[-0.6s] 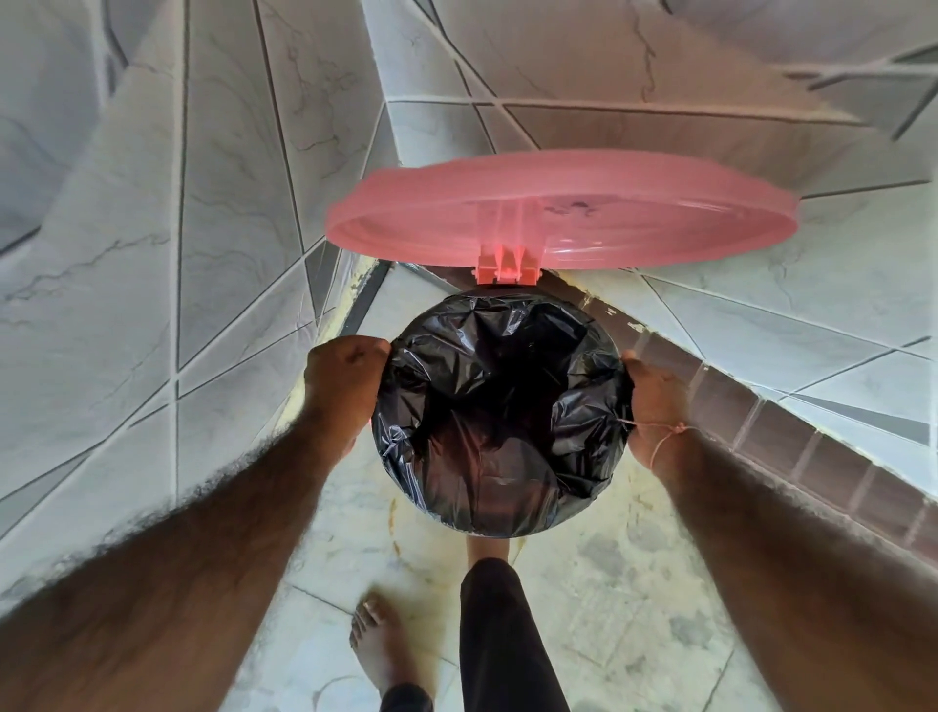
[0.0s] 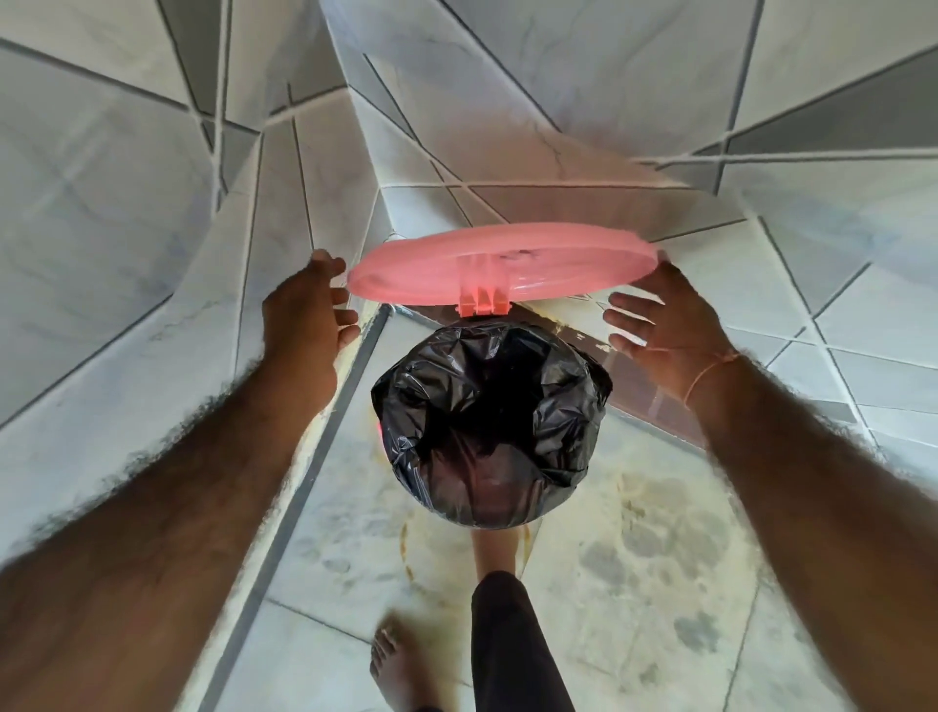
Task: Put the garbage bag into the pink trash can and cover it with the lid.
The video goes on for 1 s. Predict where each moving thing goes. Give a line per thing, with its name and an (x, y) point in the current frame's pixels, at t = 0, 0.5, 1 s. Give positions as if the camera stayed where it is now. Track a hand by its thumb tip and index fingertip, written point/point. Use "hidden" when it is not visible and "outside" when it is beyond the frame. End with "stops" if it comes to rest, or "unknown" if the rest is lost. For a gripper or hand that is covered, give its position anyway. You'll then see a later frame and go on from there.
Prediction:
pink round trash can lid: (503, 264) (498, 360) (492, 422)
left hand: (336, 256)/(354, 263) (351, 343)/(361, 362) (419, 441)/(398, 416)
right hand: (648, 255)/(616, 278) (650, 334)/(628, 345) (611, 442)/(584, 423)

